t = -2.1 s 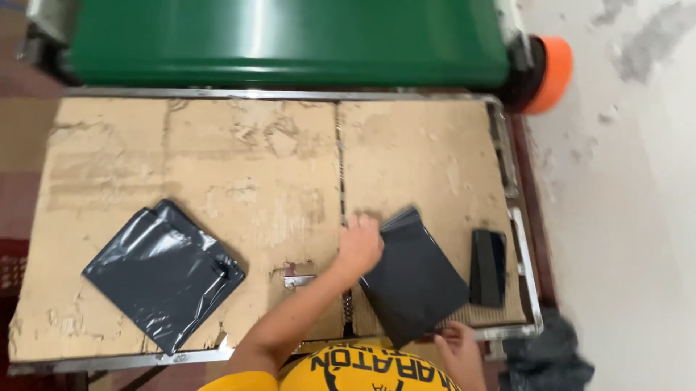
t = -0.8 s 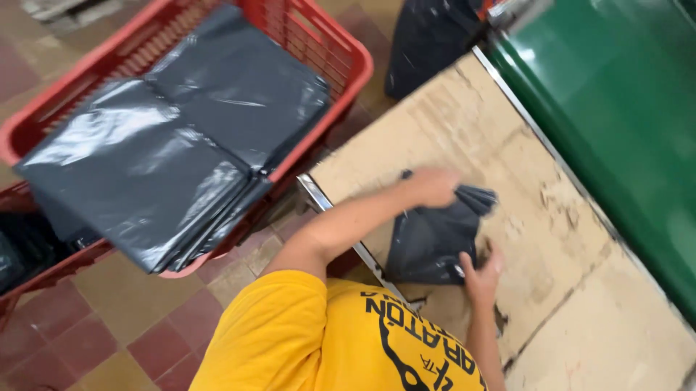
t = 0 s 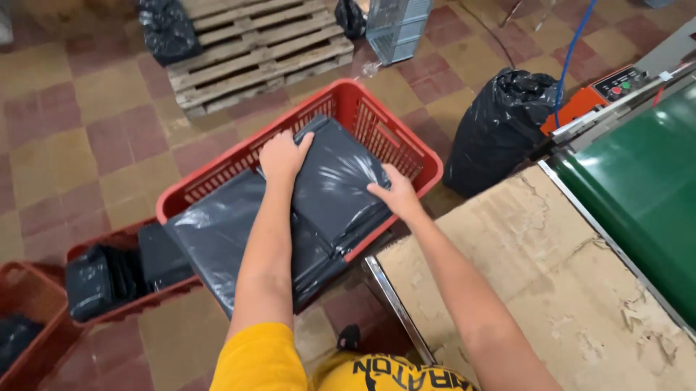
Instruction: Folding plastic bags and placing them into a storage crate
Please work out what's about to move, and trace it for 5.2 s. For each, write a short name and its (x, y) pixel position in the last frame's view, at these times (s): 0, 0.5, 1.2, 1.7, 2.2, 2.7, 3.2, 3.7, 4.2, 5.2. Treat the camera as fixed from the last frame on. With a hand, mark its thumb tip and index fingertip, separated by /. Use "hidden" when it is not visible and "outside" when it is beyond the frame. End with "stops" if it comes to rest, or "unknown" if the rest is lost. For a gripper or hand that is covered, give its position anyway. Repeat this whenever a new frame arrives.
black plastic bag bundle: (332, 180) (300, 188) (269, 174) stops
black plastic bag bundle: hidden outside outside outside outside outside (634, 199) (557, 293) (496, 304) (505, 315)
left hand: (315, 131)/(291, 141) (347, 162)/(331, 150) (578, 389)/(576, 368) (602, 376)/(592, 359) (666, 340)/(656, 329) (646, 280)/(639, 285) (638, 267)/(619, 269) outside outside/(476, 382) outside
right hand: (367, 184)/(380, 164) (458, 291)/(466, 272) outside outside outside outside outside outside outside outside

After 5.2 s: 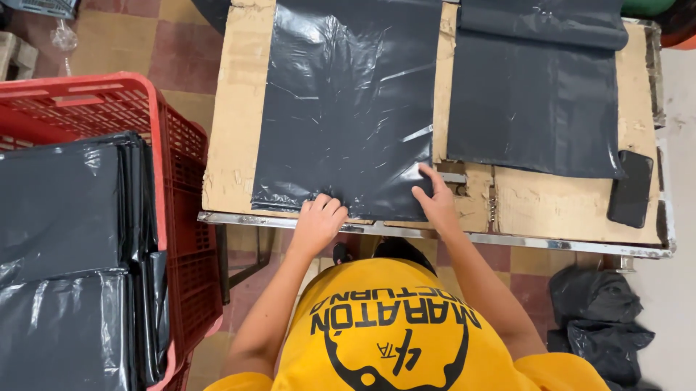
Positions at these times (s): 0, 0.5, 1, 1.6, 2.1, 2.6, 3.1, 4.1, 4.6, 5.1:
black plastic bag bundle: (350, 109) (373, 100) (444, 102) (394, 71) (395, 63) (393, 101) (375, 129) (360, 150) (324, 150) (324, 150)
black plastic bag bundle: (537, 87) (537, 87) (537, 87) (537, 87) (537, 87) (537, 87) (537, 87) (537, 87) (683, 21) outside
left hand: (345, 213)/(342, 214) (283, 226)/(286, 206) (259, 192)/(266, 171) (310, 15)/(300, 20) (382, 38)/(373, 27) (269, 52)/(313, 69) (318, 171)/(305, 157) (320, 134)/(306, 125) (507, 187)/(515, 150) (452, 166)/(458, 149)
right hand: (414, 190)/(421, 164) (444, 205)/(435, 190) (565, 214)/(544, 203) (453, 9)/(462, 8) outside (462, 118)/(468, 112) (441, 193)/(431, 162) (531, 159)/(543, 151) (589, 148)/(630, 133) outside

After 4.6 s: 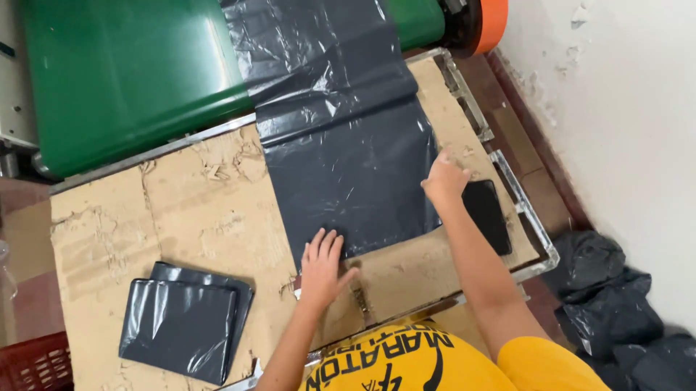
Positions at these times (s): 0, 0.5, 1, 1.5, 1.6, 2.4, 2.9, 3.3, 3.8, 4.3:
black plastic bag bundle: (337, 119) (347, 137) (347, 290) (344, 196) (343, 190) (357, 216) (357, 241) (360, 235) (404, 237) (408, 253)
left hand: (355, 271)/(341, 236) (288, 285)/(283, 268) outside (232, 159)/(236, 165) (252, 168)/(242, 166) (241, 171)/(284, 172) (277, 258)/(261, 252) (313, 313)/(308, 313) (346, 215)/(359, 245) (364, 234)/(350, 228)
right hand: (422, 185)/(448, 155) (443, 195)/(435, 181) (584, 360)/(559, 348) (379, 104)/(394, 104) (376, 104)/(391, 103) (397, 158)/(402, 152) (438, 275)/(423, 253) (344, 313)/(330, 289) (421, 278)/(419, 279) (457, 275)/(464, 252)

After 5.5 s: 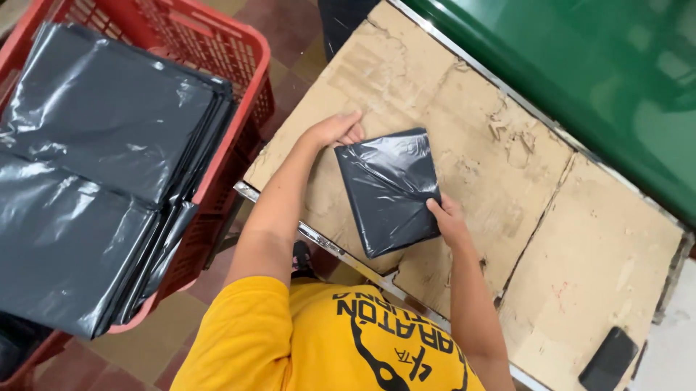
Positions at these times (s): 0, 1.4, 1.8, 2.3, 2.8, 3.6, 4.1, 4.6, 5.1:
black plastic bag bundle: (389, 191) (152, 113) (142, 117) (128, 122) (114, 127) stops
black plastic bag bundle: hidden outside outside (590, 40) (469, 283) (438, 176) (446, 176) (403, 220) (395, 224)
black plastic bag bundle: hidden outside outside outside (620, 198) stops
left hand: (365, 115)/(367, 137) (170, 131)/(161, 120) (463, 99)/(464, 101) (452, 112)/(445, 114) (303, 339)/(312, 307) (439, 205)/(443, 188) (441, 155)/(440, 167) (353, 120)/(359, 136) (310, 238)/(318, 222)
right hand: (428, 199)/(427, 188) (300, 185)/(289, 167) (586, 193)/(563, 181) (559, 234)/(548, 235) (469, 340)/(460, 320) (512, 163)/(524, 166) (523, 138)/(535, 138) (454, 286)/(447, 279) (375, 288)/(393, 251)

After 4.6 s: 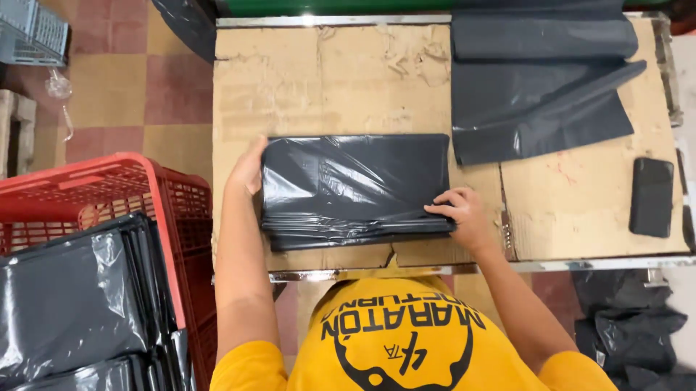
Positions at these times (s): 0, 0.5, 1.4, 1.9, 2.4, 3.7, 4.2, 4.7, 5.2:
black plastic bag bundle: (357, 189) (355, 197) (350, 197) (316, 192) stops
black plastic bag bundle: (541, 76) (541, 76) (541, 76) (572, 37) (615, 70) (569, 152) (539, 136) (560, 158) (552, 197)
left hand: (259, 134)/(277, 142) (294, 257)/(291, 240) (315, 177)/(305, 167) (536, 209)/(527, 204) (564, 191)/(559, 183) (495, 84)/(491, 74) (467, 71)/(463, 55) (451, 91)/(468, 108) (458, 158)/(441, 146)
right hand: (438, 213)/(427, 211) (374, 260)/(366, 220) (481, 194)/(481, 192) (632, 85)/(636, 86) (651, 131)/(648, 119) (678, 94)/(679, 108) (605, 60)/(618, 28) (614, 143)/(622, 124) (608, 253)/(593, 233)

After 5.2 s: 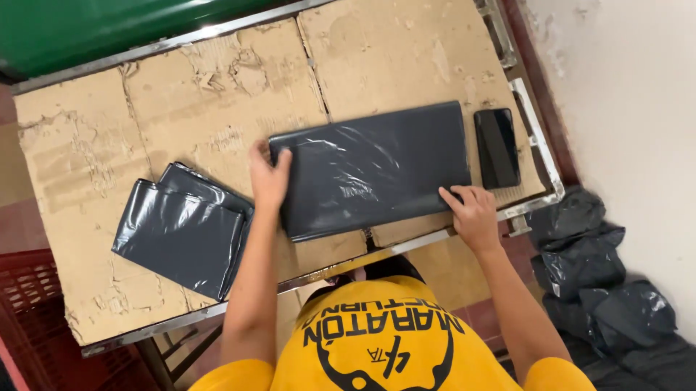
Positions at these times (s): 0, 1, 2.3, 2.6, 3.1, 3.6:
black plastic bag bundle: (183, 231) (183, 231) (197, 230) (201, 213) hidden hidden
black plastic bag bundle: (372, 171) (422, 179) (339, 200) (244, 206) (172, 223) (157, 241)
left hand: (289, 153)/(272, 145) (382, 141)/(373, 156) (101, 236)/(97, 234) (119, 203)/(119, 200) (69, 203)/(95, 210) (151, 189)/(131, 184)
right hand: (458, 204)/(440, 189) (449, 223)/(438, 219) (386, 177)/(388, 163) (297, 183)/(302, 173) (189, 192)/(202, 181) (196, 298)/(170, 286)

